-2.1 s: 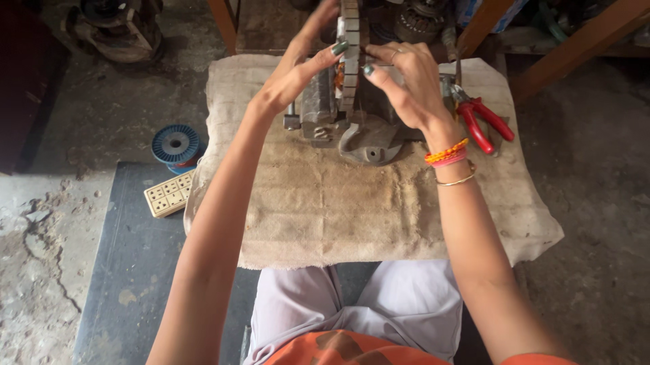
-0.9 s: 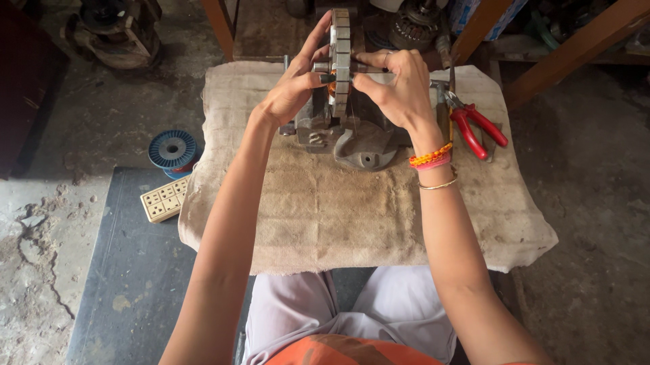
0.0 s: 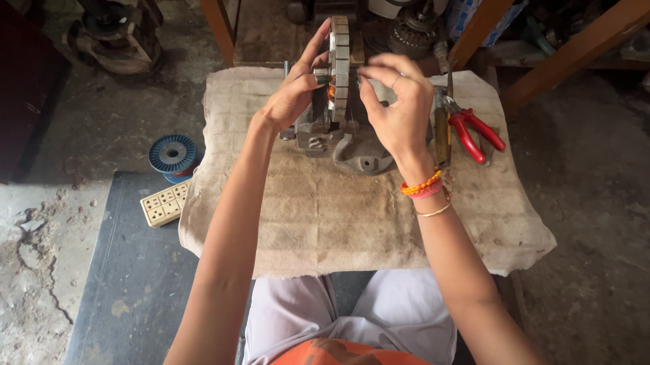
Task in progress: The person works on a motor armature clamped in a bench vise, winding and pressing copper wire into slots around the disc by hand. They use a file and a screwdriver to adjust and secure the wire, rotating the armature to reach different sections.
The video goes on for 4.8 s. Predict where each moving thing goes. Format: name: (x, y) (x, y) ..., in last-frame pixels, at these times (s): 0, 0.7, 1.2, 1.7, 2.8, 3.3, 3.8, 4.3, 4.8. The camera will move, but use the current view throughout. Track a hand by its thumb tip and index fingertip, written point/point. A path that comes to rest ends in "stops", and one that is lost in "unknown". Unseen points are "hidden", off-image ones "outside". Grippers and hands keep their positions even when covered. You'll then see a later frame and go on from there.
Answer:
thin copper wire: (357, 77) (350, 80) (350, 80) (351, 84) (350, 112) (350, 96) (355, 102) (361, 105) hidden
left hand: (318, 90)/(327, 22) (323, 84)/(325, 23) (325, 84)/(325, 22) (326, 83)/(325, 23) (332, 86)/(323, 24) (328, 72)/(324, 7) (322, 51)/(323, 5) (335, 60)/(330, 4) (352, 73)/(340, 7)
right hand: (365, 81)/(365, 68) (351, 81)/(349, 78) (350, 79)/(348, 75) (355, 80)/(351, 73) (351, 87)/(355, 65) (349, 69)/(353, 48) (351, 60)/(357, 38) (357, 58)/(362, 42) (365, 69)/(372, 53)

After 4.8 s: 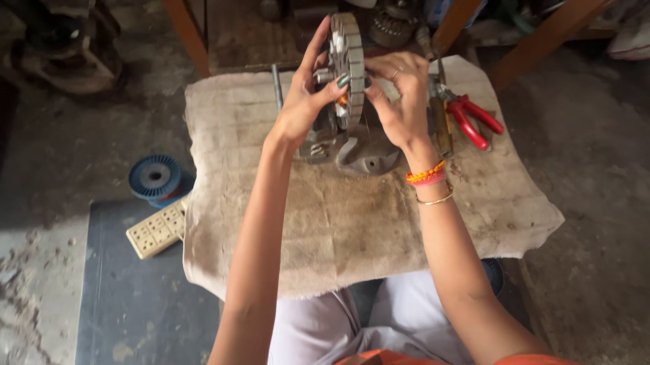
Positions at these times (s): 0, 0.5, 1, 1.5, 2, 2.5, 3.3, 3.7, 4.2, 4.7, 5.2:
left hand: (348, 89)/(326, 20) (336, 96)/(315, 23) (316, 102)/(296, 26) (313, 104)/(293, 26) (311, 104)/(293, 23) (309, 99)/(291, 24) (310, 102)/(290, 20) stops
right hand: (361, 84)/(364, 66) (350, 95)/(351, 71) (331, 98)/(334, 74) (327, 96)/(331, 72) (325, 96)/(330, 71) (332, 90)/(327, 67) (325, 94)/(326, 64) (321, 96)/(326, 65) (328, 89)/(325, 64) (328, 91)/(326, 65) (319, 95)/(325, 65)

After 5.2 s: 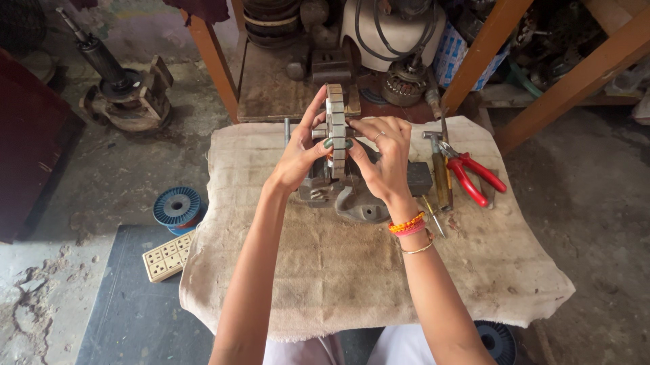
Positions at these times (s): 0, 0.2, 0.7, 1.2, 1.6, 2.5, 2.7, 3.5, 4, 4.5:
thin copper wire: hidden hidden hidden (349, 167) (354, 128) (360, 119) (356, 125) (314, 147) (328, 203) (351, 205)
left hand: (335, 149)/(324, 88) (332, 146)/(324, 87) (310, 130)/(310, 91) (317, 162)/(314, 133) (348, 149)/(333, 95) (353, 113)/(356, 106) (341, 124)/(341, 116) (288, 156)/(291, 157) (324, 233)/(324, 228) (348, 238)/(349, 228)
right hand: (344, 144)/(351, 121) (349, 140)/(351, 121) (361, 146)/(347, 121) (352, 172)/(347, 167) (364, 125)/(359, 130) (354, 138)/(351, 122) (351, 131)/(350, 126) (356, 140)/(353, 135) (344, 194)/(323, 184) (348, 181)/(347, 177)

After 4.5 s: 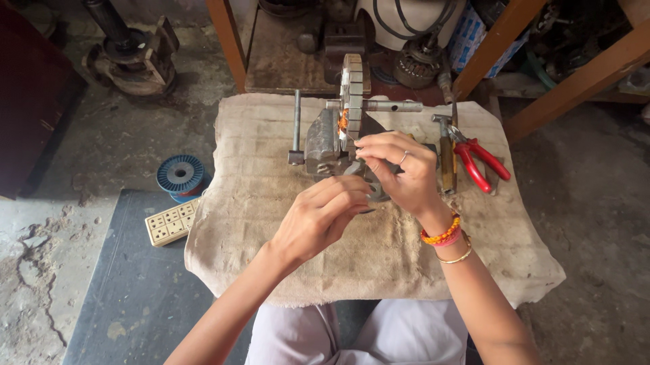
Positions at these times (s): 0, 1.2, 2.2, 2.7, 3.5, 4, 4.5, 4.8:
thin copper wire: (366, 177) (347, 107) (353, 188) (347, 141) (336, 104) (308, 125) (330, 176) (345, 168)
left hand: (361, 210)/(363, 200) (322, 114)/(321, 93) (353, 223)/(354, 218) (321, 158)/(324, 173) (314, 91)/(315, 96) (266, 144)/(268, 141) (318, 205)/(319, 196) (333, 195)/(330, 187)
right hand: (363, 154)/(363, 150) (377, 110)/(378, 107) (348, 164)/(343, 156) (375, 137)/(371, 128) (379, 108)/(375, 102) (390, 109)/(383, 101) (333, 153)/(328, 146) (356, 144)/(353, 138)

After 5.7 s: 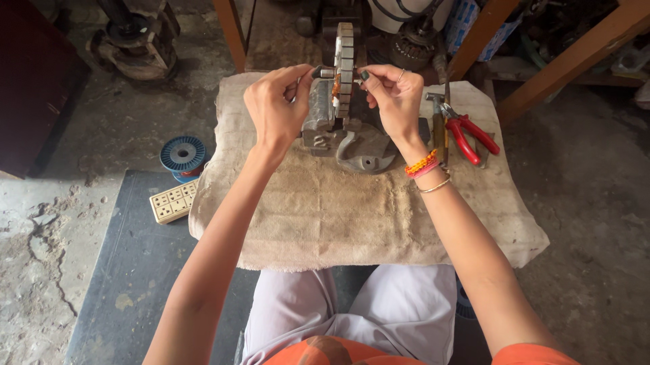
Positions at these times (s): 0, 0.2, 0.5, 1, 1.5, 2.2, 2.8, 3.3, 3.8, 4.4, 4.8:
thin copper wire: (331, 77) (327, 77) (311, 84) (313, 139) (334, 106) (348, 78) (315, 85) (329, 131) (354, 108) (334, 80) (314, 93)
left hand: (310, 72)/(307, 67) (303, 76)/(302, 72) (283, 99)/(283, 96) (307, 164)/(306, 155) (309, 105)/(312, 98) (331, 71)/(331, 64) (287, 96)/(288, 92) (325, 144)/(327, 137) (341, 121)/(344, 112) (309, 80)/(310, 70) (281, 110)/(283, 108)
right hand: (366, 76)/(362, 72) (362, 77)/(357, 73) (362, 79)/(357, 72) (324, 128)/(314, 119) (350, 112)/(344, 108) (370, 80)/(363, 81) (376, 76)/(370, 68) (330, 124)/(329, 119) (365, 95)/(360, 95) (365, 76)/(361, 75) (378, 84)/(372, 75)

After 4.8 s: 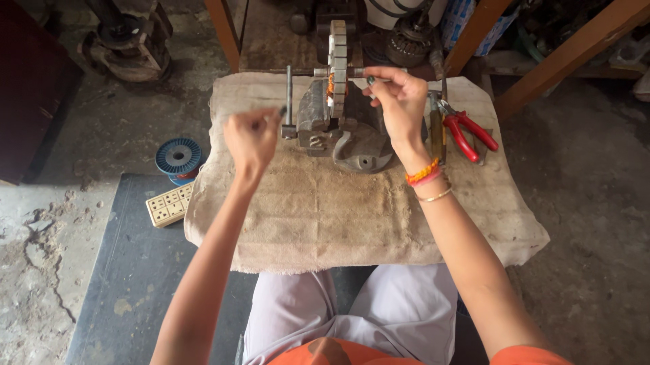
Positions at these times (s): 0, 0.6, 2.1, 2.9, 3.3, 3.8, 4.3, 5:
thin copper wire: (309, 91) (340, 128) (323, 78) (332, 130) (349, 117) (339, 76) (313, 90) (345, 132)
left hand: (276, 109)/(278, 107) (339, 147)/(342, 137) (297, 81)/(295, 70) (328, 151)/(329, 140) (344, 139)/(344, 127) (313, 80)/(316, 68) (284, 106)/(287, 98) (344, 161)/(349, 152)
right hand: (373, 81)/(367, 73) (339, 121)/(338, 115) (359, 78)/(352, 76) (333, 119)/(329, 114) (354, 104)/(350, 102) (362, 77)/(360, 78) (358, 84)/(355, 80) (345, 117)/(339, 114)

